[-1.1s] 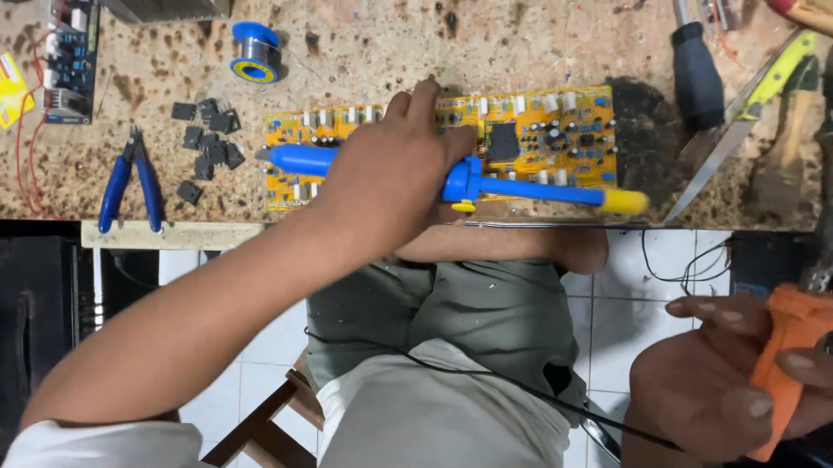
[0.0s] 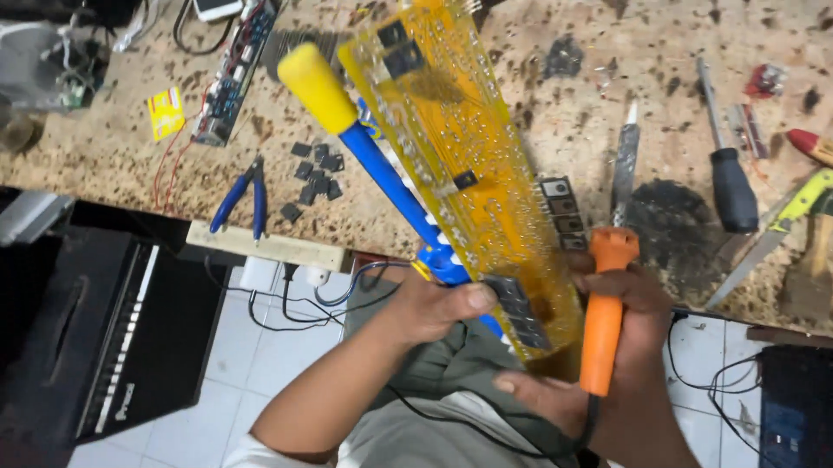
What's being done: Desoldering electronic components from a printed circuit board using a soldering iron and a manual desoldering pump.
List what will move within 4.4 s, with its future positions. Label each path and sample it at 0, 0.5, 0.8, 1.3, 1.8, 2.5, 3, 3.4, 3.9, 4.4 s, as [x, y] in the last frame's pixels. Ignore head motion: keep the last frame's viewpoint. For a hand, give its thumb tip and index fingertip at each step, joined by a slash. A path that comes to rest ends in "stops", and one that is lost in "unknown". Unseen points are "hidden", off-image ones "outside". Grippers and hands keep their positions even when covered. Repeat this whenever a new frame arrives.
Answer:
yellow printed circuit board: [469, 182] [702, 325] [802, 310] [532, 208] [542, 209] stops
blue and yellow desoldering pump: [419, 227] [619, 318] [515, 322] [394, 302] [470, 332] [478, 438] [454, 345] [419, 277] [421, 274] [421, 270]
orange-handled soldering iron: [612, 260] [603, 221] [597, 195] [589, 160] [580, 254] [568, 382] [651, 419] [554, 350] [545, 332] [547, 333]
left hand: [495, 291]/[510, 232] [637, 369]/[645, 318] [554, 343]/[543, 322] [438, 297]/[426, 305] [437, 350]/[457, 290] [489, 423]/[485, 418] [459, 363]/[462, 328] [442, 265]/[427, 243] stops
right hand: [593, 279]/[590, 247] [615, 268]/[674, 340] [783, 406]/[764, 413] [567, 273]/[584, 184] [647, 274]/[641, 232] [572, 444]/[542, 421] [668, 439]/[647, 407] [571, 370]/[555, 368] [564, 364]/[549, 360] [568, 359]/[553, 358]

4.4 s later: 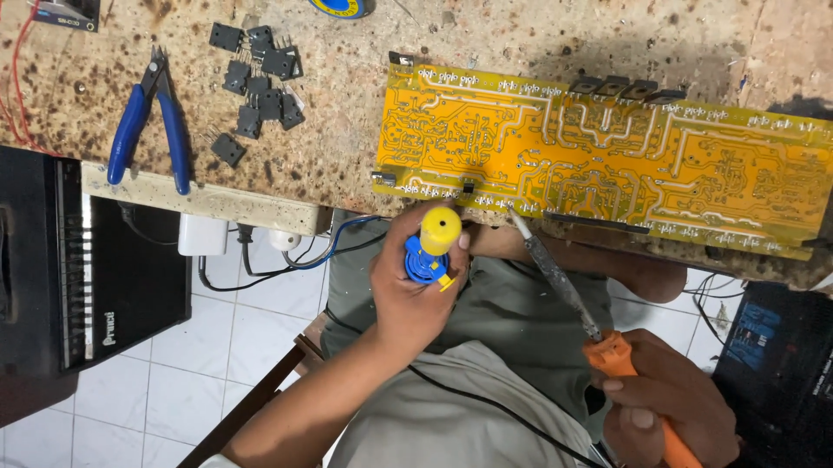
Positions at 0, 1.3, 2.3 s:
blue and yellow desoldering pump: [429, 254] [295, 286] [481, 105]
orange-handled soldering iron: [608, 354] [635, 352] [646, 352]
left hand: [461, 237]/[441, 211] [300, 396]/[333, 210] [505, 195]/[513, 64]
right hand: [643, 405]/[612, 386] [683, 392]/[650, 378] [692, 404]/[653, 378]

